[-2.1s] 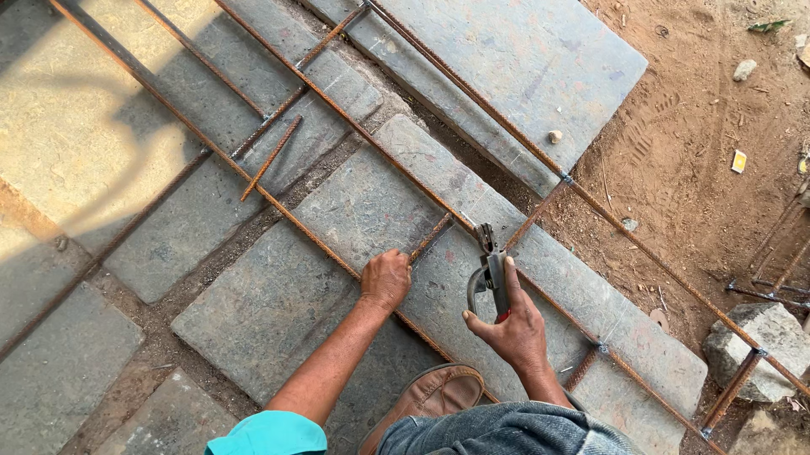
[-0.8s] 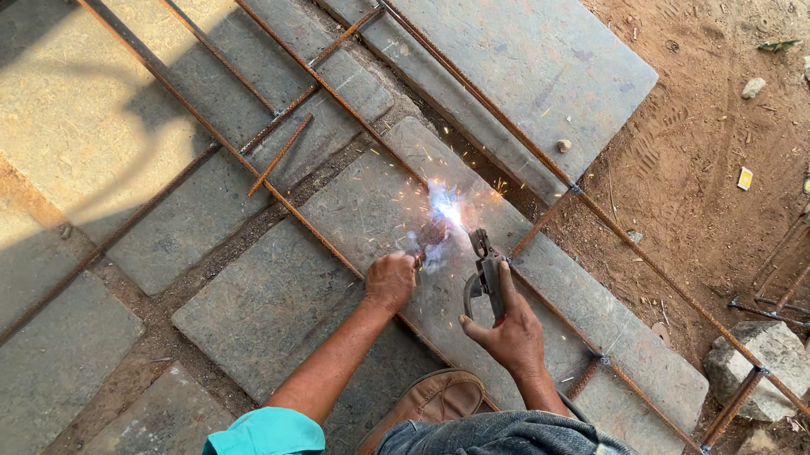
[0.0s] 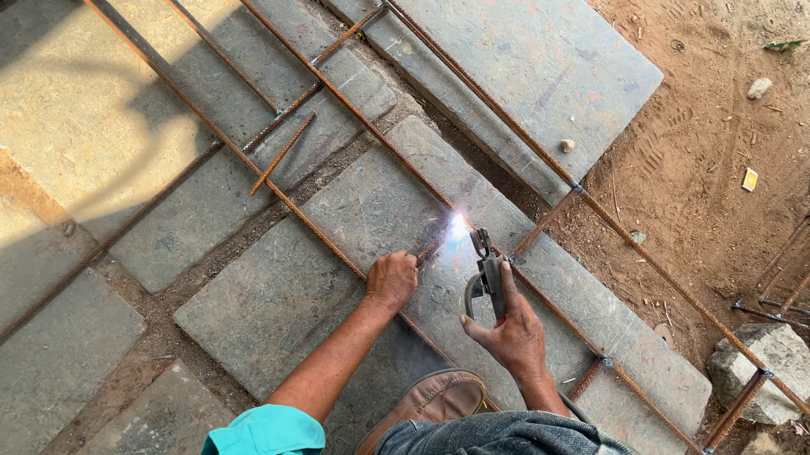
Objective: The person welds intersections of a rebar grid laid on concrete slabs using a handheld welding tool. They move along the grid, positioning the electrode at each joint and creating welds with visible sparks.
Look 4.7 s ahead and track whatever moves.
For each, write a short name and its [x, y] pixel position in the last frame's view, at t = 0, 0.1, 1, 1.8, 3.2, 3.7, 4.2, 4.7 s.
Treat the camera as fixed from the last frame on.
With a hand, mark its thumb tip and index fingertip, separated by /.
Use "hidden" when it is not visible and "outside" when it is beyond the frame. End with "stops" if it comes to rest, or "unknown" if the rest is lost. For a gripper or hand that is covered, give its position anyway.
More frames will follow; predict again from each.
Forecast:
welding electrode holder with cable: [490, 277] [490, 276] [506, 274] [543, 270] [428, 350] stops
left hand: [411, 264]/[406, 273] [410, 263]/[407, 272] [404, 267]/[404, 265] [389, 296]/[377, 292] [417, 260]/[415, 244] [417, 271]/[410, 242] [417, 273]/[407, 244] [420, 248]/[391, 239]
right hand: [466, 322]/[510, 262] [464, 321]/[509, 260] [475, 316]/[528, 257] [507, 311]/[565, 260] [420, 407]/[446, 331] stops

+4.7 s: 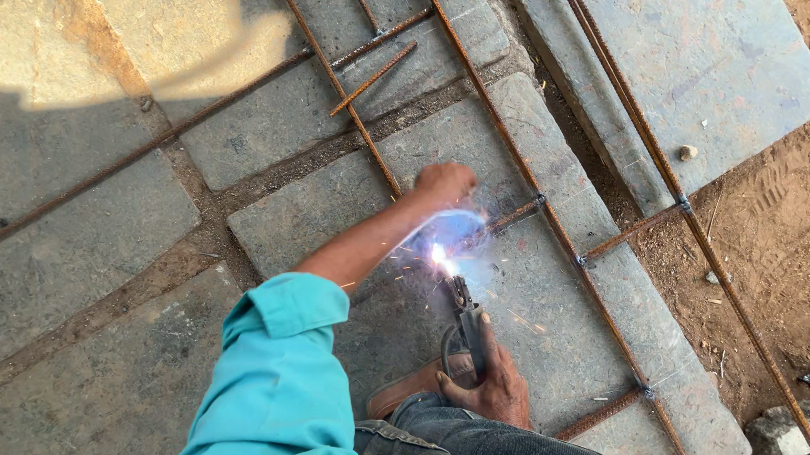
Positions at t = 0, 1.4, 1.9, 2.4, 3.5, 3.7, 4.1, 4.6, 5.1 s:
welding electrode holder with cable: [470, 325] [714, 244] outside outside outside outside outside outside outside
short rusty rebar piece: [373, 78] [373, 78] [373, 78] [373, 78] [378, 37] stops
left hand: [484, 220]/[455, 202] [324, 297]/[310, 258] [321, 290]/[312, 256] [279, 237]/[280, 233] [367, 57]/[371, 39] [373, 63]/[376, 42] [375, 59]/[378, 40] [372, 64]/[372, 51] [369, 63]/[372, 49]
right hand: [441, 381]/[489, 311] [714, 309]/[760, 233] [735, 59]/outside outside outside outside [557, 7]/outside [541, 5]/outside [531, 21]/outside

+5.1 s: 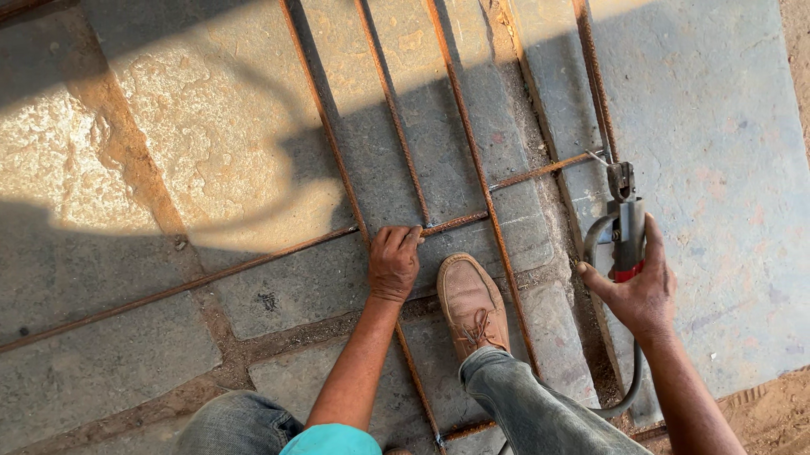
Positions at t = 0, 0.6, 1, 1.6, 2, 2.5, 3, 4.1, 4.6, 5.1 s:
welding electrode holder with cable: [626, 224] [681, 229] [705, 230] [556, 271] [561, 267] [527, 278] [530, 273] [520, 271] stops
right hand: [581, 269]/[651, 218] [619, 261]/[710, 233] [676, 252]/[730, 240] [526, 322]/[585, 256] [526, 318]/[586, 253] [502, 333]/[542, 265] [504, 329]/[550, 261] [501, 334]/[538, 257] stops

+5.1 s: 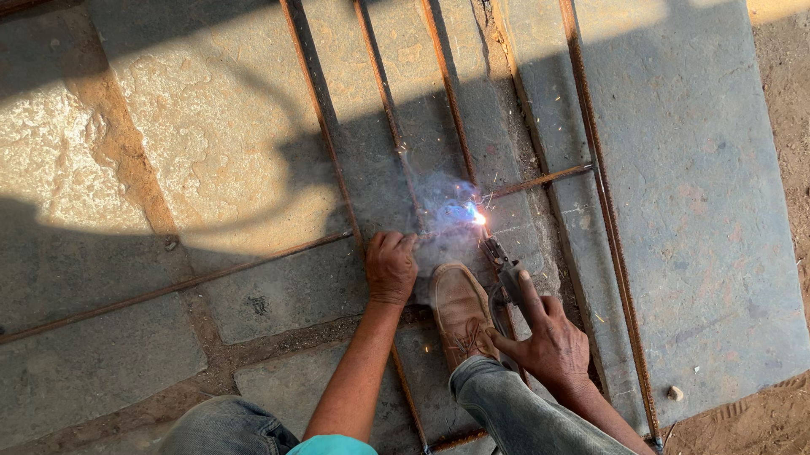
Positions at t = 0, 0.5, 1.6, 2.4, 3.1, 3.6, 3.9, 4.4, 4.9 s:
welding electrode holder with cable: [510, 279] [510, 279] [546, 226] [525, 251] [435, 287] [421, 284] stops
left hand: [409, 244]/[412, 235] [413, 244]/[414, 235] [392, 246]/[381, 233] [441, 273]/[416, 252] [452, 298]/[426, 260] [422, 289]/[431, 263] [403, 286]/[425, 258] [408, 287]/[433, 263] [411, 290]/[434, 265]
right hand: [492, 341]/[527, 271] [491, 341]/[525, 268] [504, 275]/[574, 213] [488, 306]/[548, 235] [439, 355]/[446, 266] [422, 350]/[429, 263] [414, 350]/[426, 264] [417, 351]/[426, 264] [421, 348]/[429, 263]

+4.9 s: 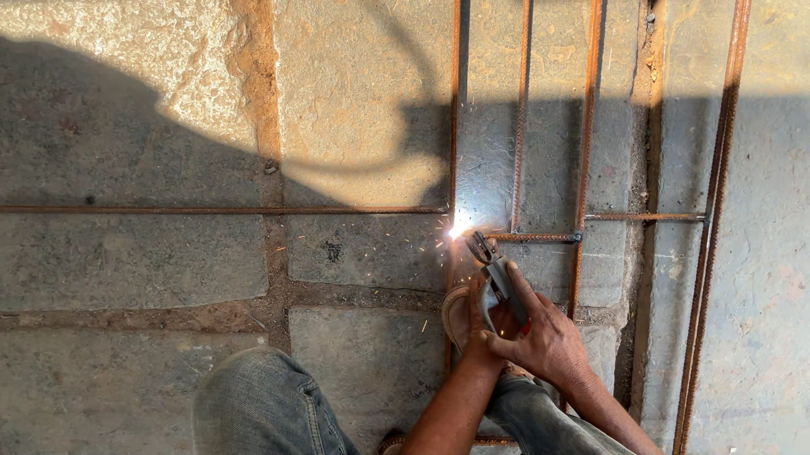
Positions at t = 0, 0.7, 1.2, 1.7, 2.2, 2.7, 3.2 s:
left hand: [471, 283]/[501, 266] [476, 278]/[506, 266] [476, 275]/[506, 265] [482, 277]/[506, 268] [472, 281]/[503, 267] [482, 280]/[502, 264] [499, 278]/[512, 259]

